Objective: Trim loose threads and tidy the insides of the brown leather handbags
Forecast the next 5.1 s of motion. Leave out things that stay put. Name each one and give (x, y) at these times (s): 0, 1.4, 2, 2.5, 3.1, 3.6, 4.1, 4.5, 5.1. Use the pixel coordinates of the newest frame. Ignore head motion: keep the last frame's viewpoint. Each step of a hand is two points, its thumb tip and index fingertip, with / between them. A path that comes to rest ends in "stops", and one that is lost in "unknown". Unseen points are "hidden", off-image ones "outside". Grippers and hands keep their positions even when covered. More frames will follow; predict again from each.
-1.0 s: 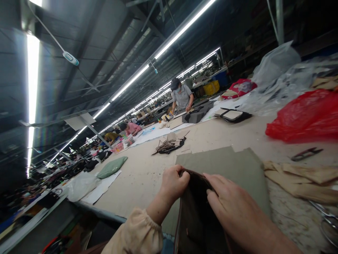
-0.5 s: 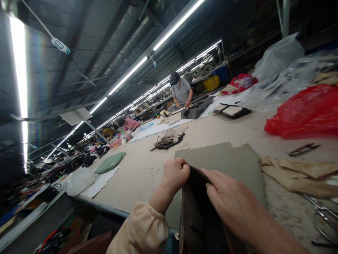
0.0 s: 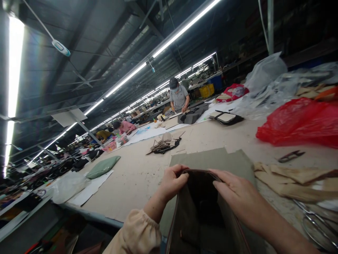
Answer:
brown leather handbag: (203, 215) (209, 211) stops
left hand: (188, 176)/(192, 173) (197, 173)/(198, 174) (200, 174)/(201, 176) (198, 176)/(200, 176) (194, 176)/(196, 173) (194, 174)/(197, 173) (195, 177)/(198, 174) (197, 175)/(199, 175) (191, 176)/(196, 164)
right hand: (216, 180)/(203, 169) (217, 179)/(202, 167) (219, 179)/(204, 167) (217, 180)/(203, 169) (217, 179)/(203, 168) (217, 179)/(204, 168) (216, 179)/(205, 168) (218, 179)/(205, 167) (211, 188)/(207, 166)

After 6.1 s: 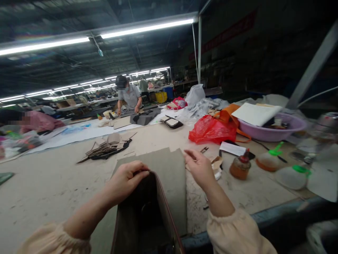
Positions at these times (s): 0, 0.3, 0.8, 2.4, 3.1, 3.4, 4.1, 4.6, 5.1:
brown leather handbag: (145, 215) (140, 216) (146, 222) (149, 216) (145, 222) (145, 238) (156, 249) outside outside
beige wiping cloth: (215, 167) (200, 165) (200, 164) (172, 172) (167, 174) (160, 181) outside outside outside
left hand: (149, 172)/(152, 174) (146, 180)/(151, 170) (147, 177)/(150, 174) (148, 175)/(148, 180) (147, 179)/(154, 170) (147, 173)/(154, 169) (149, 169)/(153, 167) (121, 167)/(131, 167) unknown
right hand: (186, 155)/(185, 151) (198, 166)/(199, 159) (199, 167)/(198, 169) (165, 157)/(166, 156) (162, 159)/(162, 159) (154, 177)/(163, 182) outside outside outside

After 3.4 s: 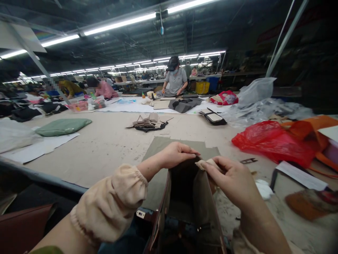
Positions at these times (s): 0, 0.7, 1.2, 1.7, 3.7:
brown leather handbag: (186, 208) (190, 221) (187, 240) (157, 222) (133, 208)
beige wiping cloth: (209, 169) outside outside outside outside
left hand: (197, 157)/(201, 157) (197, 154)/(198, 154) (178, 142)/(182, 146) outside (94, 251)/outside
right hand: (206, 163)/(212, 172) outside outside outside outside

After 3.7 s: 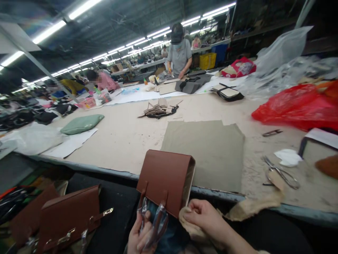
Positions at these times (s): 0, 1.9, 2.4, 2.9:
brown leather handbag: (166, 182) hidden (165, 190) (171, 178)
beige wiping cloth: (198, 226) (224, 211) (236, 219) (242, 211)
right hand: (184, 214)/(190, 217) (205, 202)/(198, 195) (199, 214)/(202, 222) (238, 212)/(236, 201)

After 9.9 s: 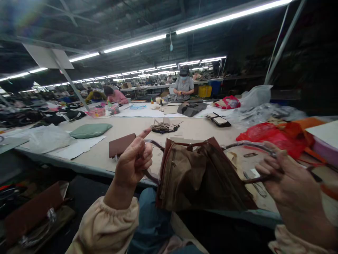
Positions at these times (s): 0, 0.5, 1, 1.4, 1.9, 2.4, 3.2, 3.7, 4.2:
brown leather handbag: (200, 175) (177, 174) (183, 180) (180, 181) (189, 178) (198, 180) (199, 181) stops
left hand: (144, 144)/(150, 132) (164, 182)/(160, 169) (174, 174)/(175, 165) (170, 174)/(172, 168) (179, 170)/(180, 168) (187, 169)/(187, 168) (189, 169)/(189, 172) (189, 170)/(191, 164) (191, 170)/(195, 168)

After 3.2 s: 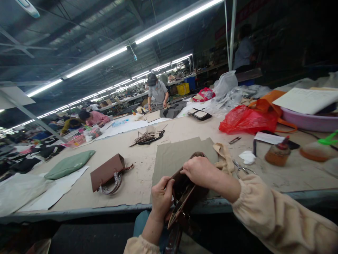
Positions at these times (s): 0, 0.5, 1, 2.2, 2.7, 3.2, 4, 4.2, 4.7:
brown leather handbag: (186, 190) (186, 192) (188, 191) (208, 187) (204, 185) (201, 192) (194, 192) stops
left hand: (173, 181)/(174, 183) (173, 181)/(176, 174) (175, 182)/(179, 177) (183, 173)/(182, 179) (182, 180)/(182, 187) (175, 187)/(175, 192) (172, 185)/(173, 190) stops
right hand: (182, 170)/(188, 171) (183, 169)/(188, 171) (184, 168)/(187, 171) (209, 168)/(200, 167) (199, 176)/(196, 176) (191, 164)/(191, 166) (184, 160)/(178, 157) (184, 161)/(178, 157) (184, 161)/(181, 160)

